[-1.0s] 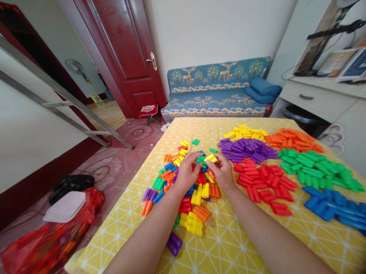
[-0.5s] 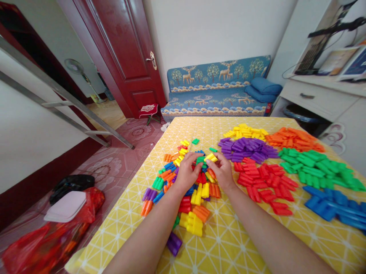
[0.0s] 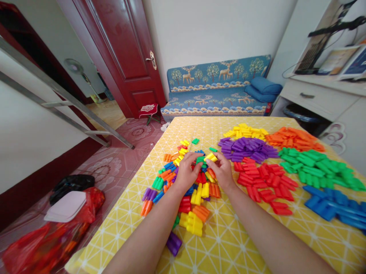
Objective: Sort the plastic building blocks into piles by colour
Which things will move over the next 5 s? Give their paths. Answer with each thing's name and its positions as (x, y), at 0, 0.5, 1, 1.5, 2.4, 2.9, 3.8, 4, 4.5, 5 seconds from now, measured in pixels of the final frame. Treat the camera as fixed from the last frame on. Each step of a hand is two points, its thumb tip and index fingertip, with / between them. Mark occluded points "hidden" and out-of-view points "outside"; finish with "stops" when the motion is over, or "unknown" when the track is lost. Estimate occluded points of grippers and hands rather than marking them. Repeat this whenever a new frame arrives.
yellow building block: (211, 158) (211, 157) (211, 157) (213, 155) (238, 133) hidden hidden hidden hidden hidden
right hand: (207, 160)/(208, 157) (207, 160)/(208, 156) (207, 159)/(209, 156) (212, 156)/(212, 155) (234, 134)/(237, 132) (246, 124)/(248, 123) (219, 180)/(209, 168) (217, 179)/(214, 164) (219, 171)/(220, 168) (217, 171)/(220, 169)

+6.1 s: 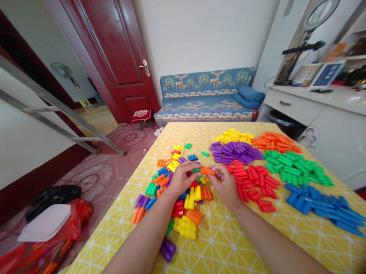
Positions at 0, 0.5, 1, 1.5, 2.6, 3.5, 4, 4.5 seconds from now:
right hand: (209, 174)/(211, 173) (206, 179)/(208, 177) (204, 178)/(205, 170) (202, 181)/(203, 170) stops

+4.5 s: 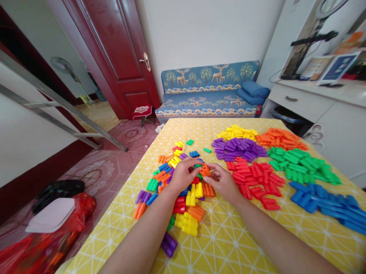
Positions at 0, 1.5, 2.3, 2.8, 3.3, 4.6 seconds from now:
orange building block: (205, 170) (206, 170) (208, 166) (226, 154) (287, 133) hidden
green building block: (198, 166) (197, 167) (198, 166) (197, 169) (197, 168) (203, 160)
left hand: (201, 168)/(205, 164) (201, 167)/(204, 164) (202, 170)/(206, 162) (201, 170)/(204, 166) (202, 169)/(204, 166) (199, 166)/(202, 155)
right hand: (204, 178)/(205, 167) (205, 178)/(205, 167) (207, 173)/(209, 164) (224, 159)/(226, 152) (278, 134)/(290, 135) (204, 165)/(203, 162)

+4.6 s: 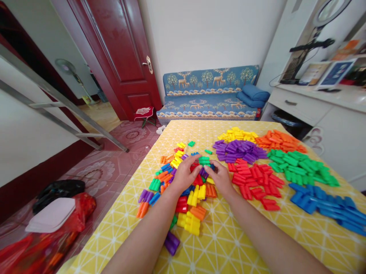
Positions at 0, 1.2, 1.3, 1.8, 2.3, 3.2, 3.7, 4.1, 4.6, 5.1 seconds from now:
green building block: (205, 161) (222, 156) (245, 147) (295, 155) hidden hidden hidden hidden hidden hidden
blue building block: hidden (210, 168) (210, 168) (210, 168) (210, 168) (218, 178) (324, 195) (313, 192) (298, 187) (298, 187)
yellow building block: (210, 180) (210, 180) (210, 180) (210, 180) (210, 180) (210, 180) (210, 180) (210, 180) (210, 176) (207, 173)
left hand: (201, 166)/(204, 156) (199, 168)/(206, 159) (200, 168)/(207, 162) (200, 168)/(207, 165) (200, 168)/(206, 164) (200, 169)/(206, 166) (200, 169)/(206, 167) (201, 169)/(207, 167) (203, 169)/(207, 167) (201, 173)/(210, 169)
right hand: (205, 166)/(205, 163) (222, 160)/(225, 154) (244, 152)/(249, 146) (291, 154)/(296, 155) (225, 171)/(215, 163) (218, 182)/(216, 174) (310, 191)/(312, 184) (267, 182)/(262, 179) (212, 178)/(210, 168) (213, 175)/(211, 173)

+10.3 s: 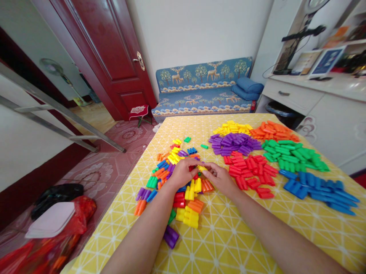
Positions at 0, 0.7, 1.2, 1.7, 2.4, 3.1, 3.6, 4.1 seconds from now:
yellow building block: (202, 168) (202, 168) (201, 169) (201, 170) (211, 155) hidden hidden hidden
left hand: (198, 170)/(206, 164) (198, 169)/(206, 164) (197, 169)/(206, 165) (199, 168)/(205, 166) (198, 165)/(203, 159) (198, 165)/(204, 162) (195, 162)/(202, 159) (194, 161)/(201, 159)
right hand: (203, 171)/(201, 167) (203, 172)/(201, 167) (203, 172)/(204, 170) (203, 174)/(206, 173) (211, 160)/(212, 153) (226, 128)/(227, 123) (204, 158)/(198, 150) (203, 169)/(197, 165)

